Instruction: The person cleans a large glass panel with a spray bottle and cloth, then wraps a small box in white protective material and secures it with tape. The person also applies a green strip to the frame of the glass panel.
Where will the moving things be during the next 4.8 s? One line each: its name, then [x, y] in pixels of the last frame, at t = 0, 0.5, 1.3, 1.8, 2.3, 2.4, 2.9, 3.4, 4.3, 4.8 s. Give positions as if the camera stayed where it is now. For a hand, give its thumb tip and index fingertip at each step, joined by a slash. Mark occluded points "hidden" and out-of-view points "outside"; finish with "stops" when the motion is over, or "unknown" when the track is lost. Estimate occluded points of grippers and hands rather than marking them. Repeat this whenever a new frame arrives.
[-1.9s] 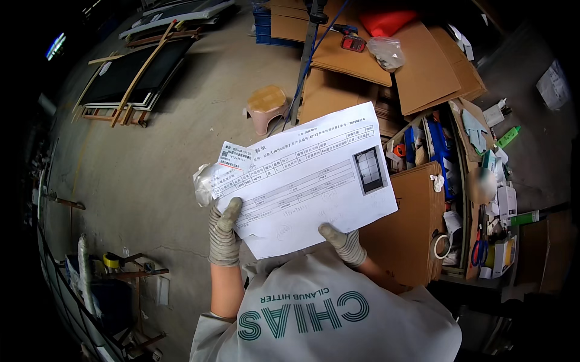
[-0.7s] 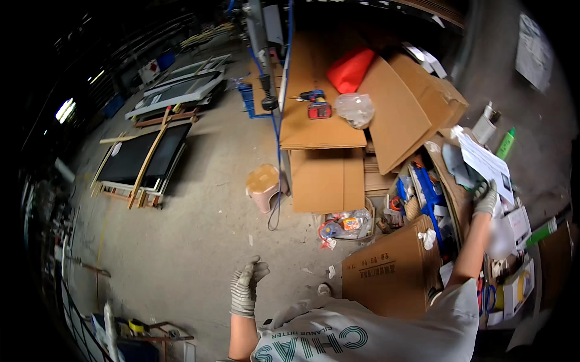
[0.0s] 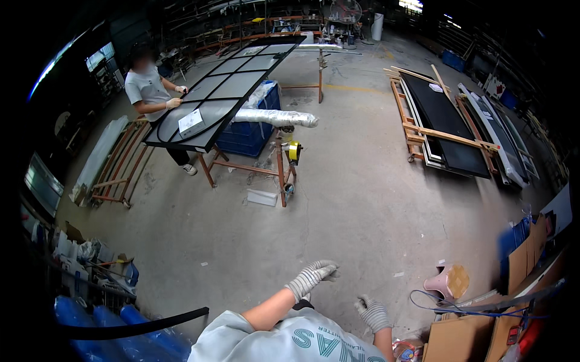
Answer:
small white and blue box: [191, 123] [191, 123] [191, 123] [190, 120] [197, 113] stops
left hand: [333, 266]/[338, 267] [232, 221]/[239, 222] [185, 177]/[187, 183] [188, 138]/[180, 142] [232, 126]/[228, 122] [253, 127]/[253, 123] [329, 177]/[329, 178] [382, 181]/[380, 181] [442, 179]/[441, 181] [498, 163]/[496, 165]
right hand: [357, 306]/[361, 299] [301, 245]/[305, 243] [241, 156]/[243, 156] [264, 191]/[272, 195] [293, 213]/[298, 219] [306, 221]/[310, 228] [365, 220]/[365, 224] [419, 248]/[414, 251] [507, 224]/[506, 226] [510, 207]/[510, 212]

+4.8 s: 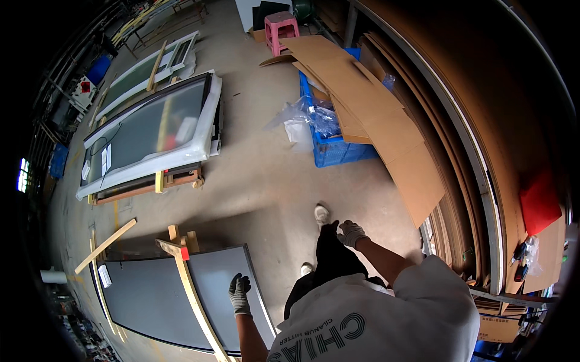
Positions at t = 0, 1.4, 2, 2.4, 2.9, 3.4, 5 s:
white foam wrapping sheet: [297, 129] [259, 190] [315, 288] [343, 334] outside outside outside
left hand: [239, 278]/[239, 274] [293, 249]/[291, 261] [370, 333]/[368, 331] [394, 355]/[390, 355] [397, 361]/[401, 358] outside unknown
right hand: [338, 236]/[342, 227] [294, 238]/[294, 244] [295, 260]/[314, 265] [317, 355]/outside outside outside outside

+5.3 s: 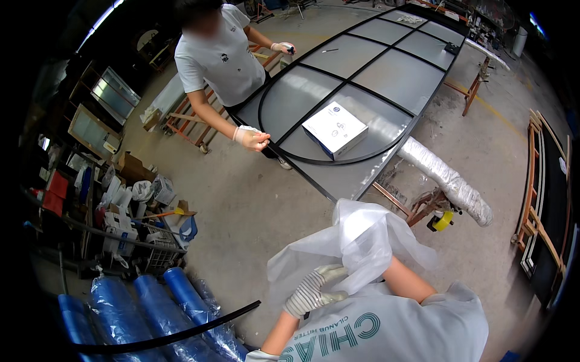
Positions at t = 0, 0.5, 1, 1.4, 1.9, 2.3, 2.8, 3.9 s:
white foam wrapping sheet: [353, 244] [328, 207] [326, 243] [318, 200] [302, 252] [299, 308] [311, 313] [293, 346]
left hand: [345, 295]/[344, 270] [282, 200]/[281, 179] [281, 219]/[294, 223] [271, 169]/[296, 172] [254, 217]/[283, 217] [283, 216]/[299, 217] [321, 234]/[324, 228] [369, 309]/[381, 308]
right hand: [372, 219]/[358, 215] [347, 193]/[341, 194] [351, 252]/[351, 253] [318, 269]/[329, 265] [322, 300]/[338, 291] outside outside/[336, 358] outside

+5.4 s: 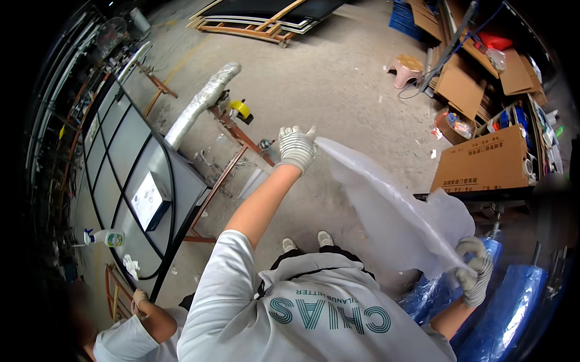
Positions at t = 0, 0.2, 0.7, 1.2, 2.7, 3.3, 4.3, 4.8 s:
small white and blue box: [150, 201] [150, 201] [150, 201] [150, 201] [159, 203] [157, 208] [124, 211] [156, 197]
white foam wrapping sheet: [399, 213] [389, 193] [267, 166] [181, 176] [168, 147] [195, 151] [176, 172] [154, 176]
left hand: [317, 146]/[308, 131] [319, 136]/[301, 143] [232, 172]/[234, 167] [152, 198]/[144, 184] [142, 208]/[139, 217] [149, 217]/[158, 217] [121, 244]/[129, 240] [155, 214]/[161, 217]
right hand: [451, 276]/[457, 273] [364, 260]/[376, 255] [239, 219]/[235, 194] [171, 194]/[169, 178] [145, 145]/[150, 146] [161, 167]/[164, 169] [135, 207]/[134, 210] [181, 193]/[174, 183]

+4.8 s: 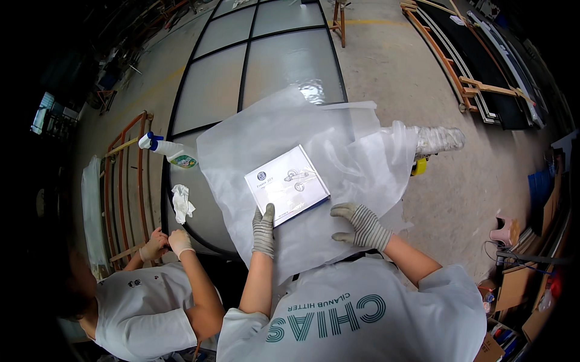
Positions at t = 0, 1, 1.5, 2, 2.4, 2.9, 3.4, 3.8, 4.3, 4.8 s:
white foam wrapping sheet: [313, 172] [291, 191] [295, 174] [289, 166] [287, 174] [285, 175] [281, 164] [298, 173] [313, 172] [309, 173]
left hand: [272, 206]/[268, 200] [308, 248]/[301, 227] [241, 252]/[221, 243] [224, 237]/[221, 228] [271, 228]/[249, 213] [305, 212]/[293, 186] [305, 214]/[291, 184] [306, 216]/[296, 200] [300, 163]/[287, 149] [284, 185]/[266, 169]
right hand: [335, 236]/[333, 211] [297, 232]/[296, 224] [301, 214]/[297, 198] [311, 178]/[311, 165] [311, 177]/[311, 161] [276, 192]/[262, 171] [270, 150]/[270, 130] [294, 190]/[286, 183] [297, 199]/[294, 194] [297, 201]/[296, 196]

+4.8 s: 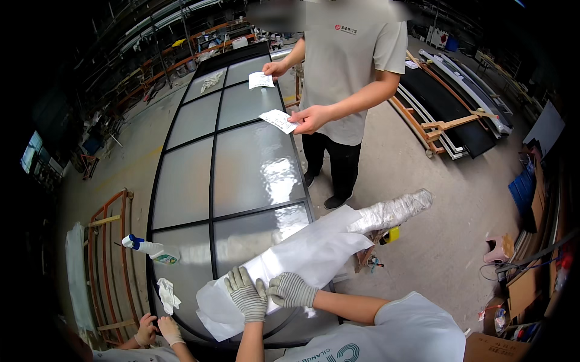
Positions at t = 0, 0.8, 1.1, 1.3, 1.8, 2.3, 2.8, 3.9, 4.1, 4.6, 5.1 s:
white foam wrapping sheet: [281, 270] [277, 277] [277, 276] [277, 276] [275, 275] [277, 272] [283, 266] [243, 301] [247, 295] [242, 297] [255, 284]
left hand: [259, 283]/[240, 270] [260, 282]/[241, 270] [261, 281]/[242, 269] [261, 282]/[242, 270] [261, 281]/[242, 269] [262, 282]/[242, 268] [293, 283]/[286, 265] [251, 337]/[257, 332] [229, 329]/[240, 318] [206, 333]/[214, 314] [220, 293]/[221, 280]
right hand: [273, 297]/[272, 292] [297, 180]/[299, 185] [282, 184]/[281, 184] [280, 183]/[280, 184] [280, 184]/[278, 187] [329, 259]/[325, 254] [336, 241]/[327, 239] [256, 306]/[248, 295] [259, 318]/[245, 294] [240, 279]/[235, 271] [243, 302]/[234, 288]

